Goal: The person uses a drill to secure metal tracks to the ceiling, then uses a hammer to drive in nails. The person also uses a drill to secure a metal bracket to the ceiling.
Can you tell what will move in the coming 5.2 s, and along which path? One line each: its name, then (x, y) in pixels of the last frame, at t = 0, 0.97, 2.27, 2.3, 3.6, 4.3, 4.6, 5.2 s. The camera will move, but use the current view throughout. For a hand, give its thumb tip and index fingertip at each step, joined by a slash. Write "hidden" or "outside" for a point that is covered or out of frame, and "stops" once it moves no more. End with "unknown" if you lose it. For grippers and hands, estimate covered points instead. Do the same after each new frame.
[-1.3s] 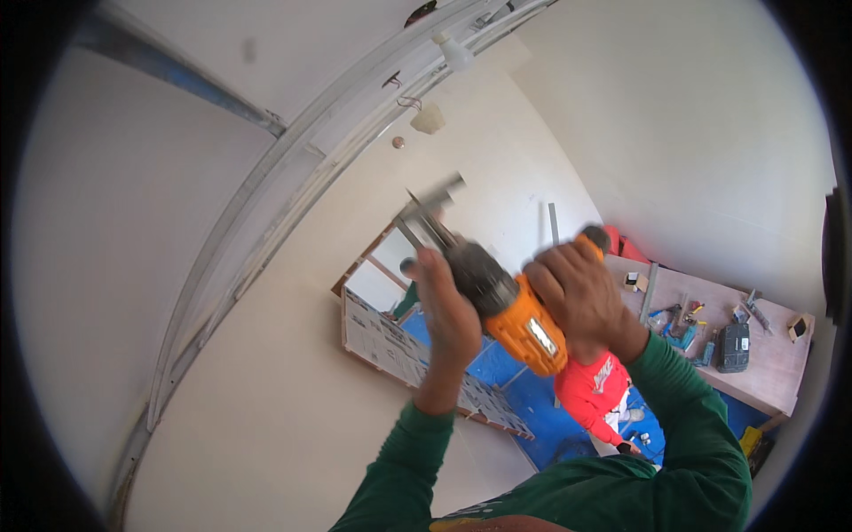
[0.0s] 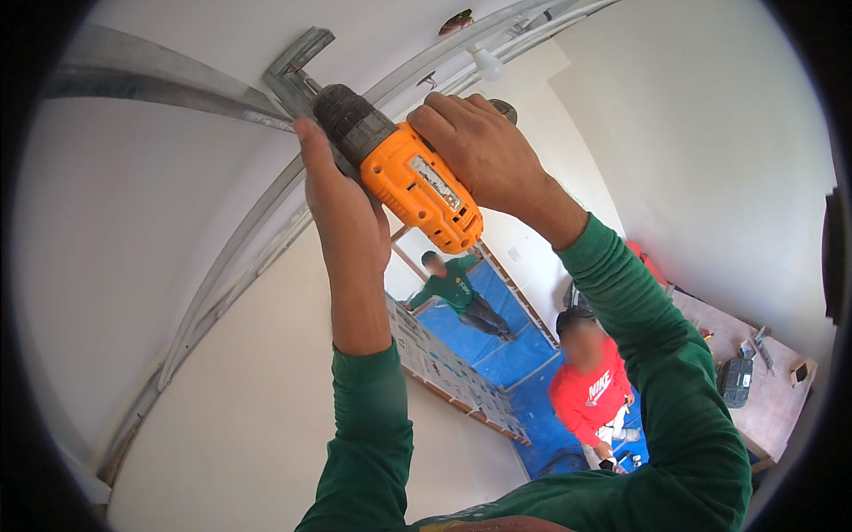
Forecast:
orange cordless drill: (399, 166) (393, 169) (402, 157) (402, 157) (395, 149) (381, 149) (387, 148) (538, 261)
L-shaped metal bracket: (292, 90) (289, 90) (306, 116) (307, 117) (312, 110) (302, 113) stops
left hand: (288, 127)/(331, 118) (300, 122)/(326, 123) (415, 147)/(397, 148) (417, 149)/(396, 152) (431, 146)/(382, 139) (414, 141)/(368, 123) (428, 137)/(373, 122) (350, 101)/(262, 115)
right hand: (421, 155)/(419, 131) (406, 169)/(412, 143) (424, 136)/(423, 119) (424, 138)/(423, 121) (422, 135)/(422, 117) (411, 132)/(408, 111) (415, 130)/(413, 111) (545, 252)/(551, 227)

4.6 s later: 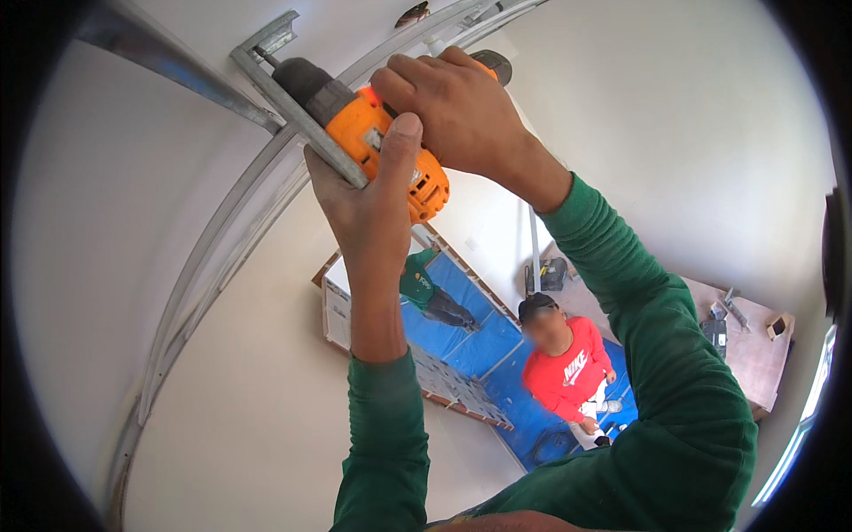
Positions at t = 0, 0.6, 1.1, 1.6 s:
orange cordless drill: (363, 136) (524, 241) (597, 268) (609, 279)
L-shaped metal bracket: (277, 96) (271, 96) (257, 103) (249, 114)
left hand: (417, 118)/(348, 109) (332, 82)/(229, 105) (296, 119)/(262, 149) (278, 128)/(251, 144)
right hand: (392, 116)/(389, 96) (529, 231)/(533, 206) (571, 267)/(583, 252) (612, 308)/(604, 285)

